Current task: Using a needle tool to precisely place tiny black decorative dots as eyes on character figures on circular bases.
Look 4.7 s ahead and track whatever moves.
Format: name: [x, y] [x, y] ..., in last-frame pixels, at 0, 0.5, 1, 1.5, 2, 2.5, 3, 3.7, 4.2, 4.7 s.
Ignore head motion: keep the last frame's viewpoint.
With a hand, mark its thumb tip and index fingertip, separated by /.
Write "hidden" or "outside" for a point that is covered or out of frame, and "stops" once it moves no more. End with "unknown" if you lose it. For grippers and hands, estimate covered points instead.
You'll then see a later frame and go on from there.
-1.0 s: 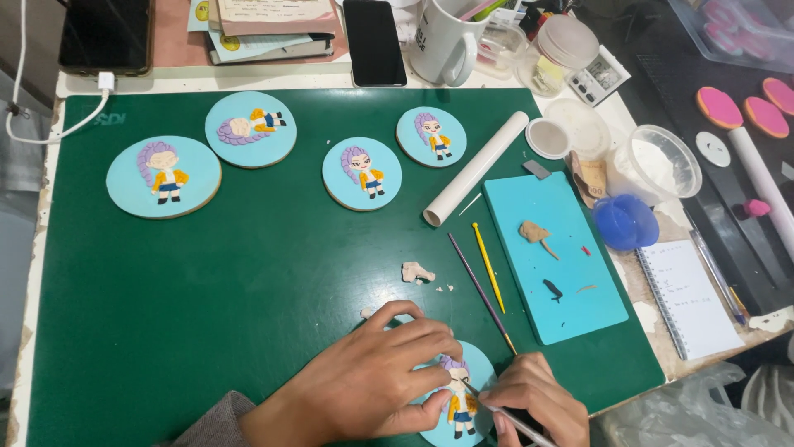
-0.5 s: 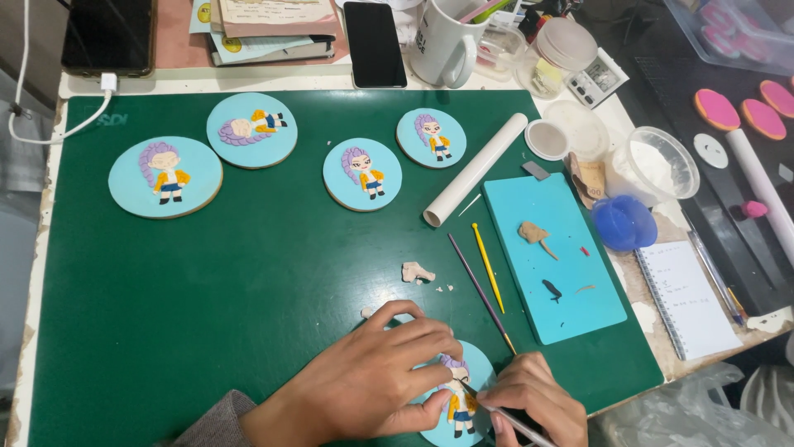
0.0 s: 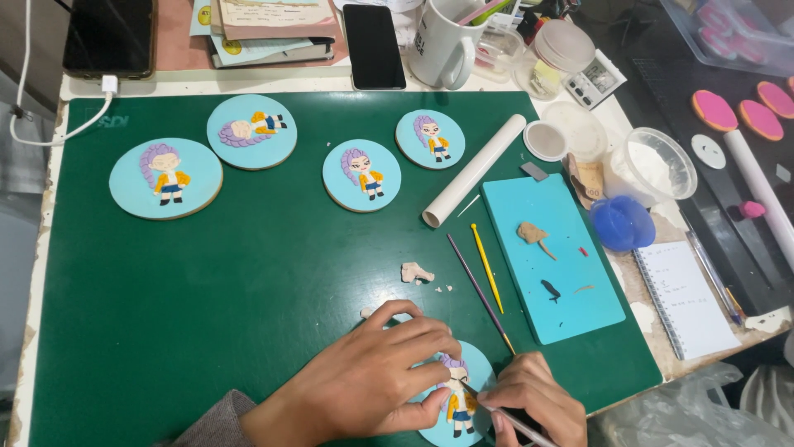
left hand: [445, 382]/[446, 379] [444, 385]/[450, 378] [445, 384]/[448, 377] [446, 384]/[451, 377] [445, 384]/[449, 380] [446, 388]/[450, 381] [446, 389]/[449, 385] [443, 373]/[442, 379] [443, 371]/[429, 382] [444, 372]/[436, 379]
right hand: [493, 399]/[479, 402] [491, 402]/[478, 402] [488, 401]/[476, 401] [487, 402]/[475, 402] [492, 400]/[478, 401] [493, 403]/[481, 401] [491, 399]/[480, 399] [502, 393]/[483, 395] [492, 397]/[478, 399] [485, 395]/[473, 385]

